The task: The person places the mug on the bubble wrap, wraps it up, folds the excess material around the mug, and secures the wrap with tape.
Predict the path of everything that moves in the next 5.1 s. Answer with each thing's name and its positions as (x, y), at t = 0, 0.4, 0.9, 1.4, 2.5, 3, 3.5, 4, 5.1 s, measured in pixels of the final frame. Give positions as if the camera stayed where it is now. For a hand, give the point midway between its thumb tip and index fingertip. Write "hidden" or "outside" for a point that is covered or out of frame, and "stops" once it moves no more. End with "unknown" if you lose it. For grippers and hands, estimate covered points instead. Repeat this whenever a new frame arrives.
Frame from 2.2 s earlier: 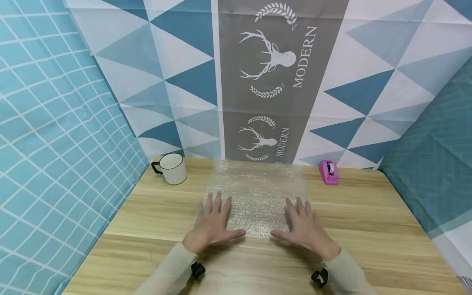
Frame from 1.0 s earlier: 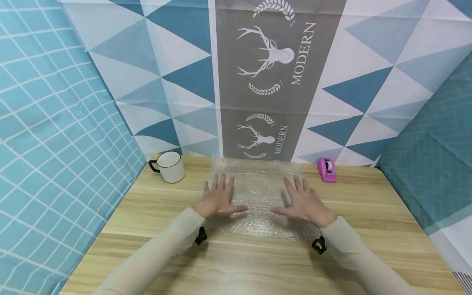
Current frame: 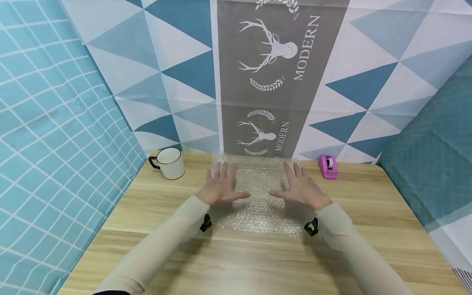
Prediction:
right hand: (275, 177) (275, 173) (276, 170) (276, 171) (274, 169) (274, 167) (275, 170) (274, 177) (279, 181)

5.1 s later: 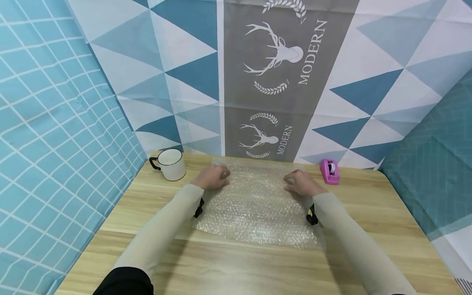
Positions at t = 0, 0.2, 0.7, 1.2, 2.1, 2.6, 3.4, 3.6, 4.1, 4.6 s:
clear bubble wrap sheet: (258, 199) (258, 201) (258, 204) (258, 207) (257, 212) (257, 214) (258, 215) (258, 216) (258, 219) (259, 221)
left hand: (225, 179) (225, 180) (225, 183) (224, 186) (224, 191) (224, 194) (224, 195) (224, 196) stops
right hand: (281, 184) (282, 186) (282, 189) (283, 192) (284, 196) (285, 197) (285, 199) (285, 200) (287, 202) (286, 204)

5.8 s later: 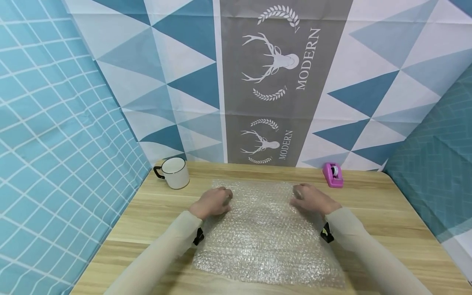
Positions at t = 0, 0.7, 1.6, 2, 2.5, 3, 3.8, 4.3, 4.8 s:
left hand: (227, 205) (227, 204) (215, 198) (204, 185) (183, 167) (157, 153) (143, 160) (153, 165) (155, 177)

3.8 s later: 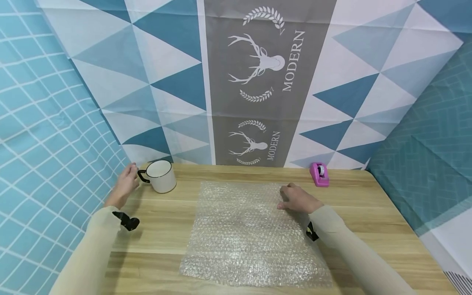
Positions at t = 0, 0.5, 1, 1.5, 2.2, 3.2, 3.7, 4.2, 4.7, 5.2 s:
white mug with black rim and handle: (162, 176) (161, 176) (161, 178) (162, 179) (186, 183) (202, 190) (207, 193) (215, 195) (223, 199) (230, 199)
left hand: (127, 163) (137, 169) (139, 181) (139, 185) (160, 188) (177, 194) (183, 197) (191, 198) (199, 201) (205, 202)

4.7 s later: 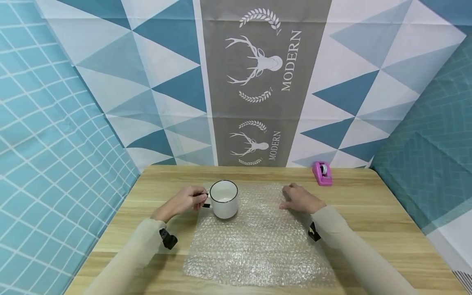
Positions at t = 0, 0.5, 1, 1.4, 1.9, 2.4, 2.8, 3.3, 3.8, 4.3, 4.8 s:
white mug with black rim and handle: (224, 199) (231, 200) (240, 203) (246, 207) (251, 208) stops
left hand: (200, 202) (207, 202) (216, 205) (223, 209) (229, 211) (231, 212) (232, 205) (223, 195) (215, 196) (208, 193) (208, 186)

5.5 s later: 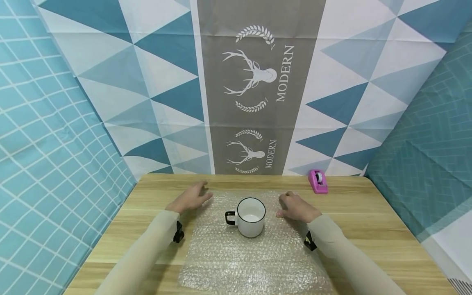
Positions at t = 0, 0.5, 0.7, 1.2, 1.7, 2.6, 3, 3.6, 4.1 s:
left hand: (204, 188) (202, 193) (202, 193) (205, 190) (209, 191) (217, 188) (222, 188) (228, 186) (235, 189)

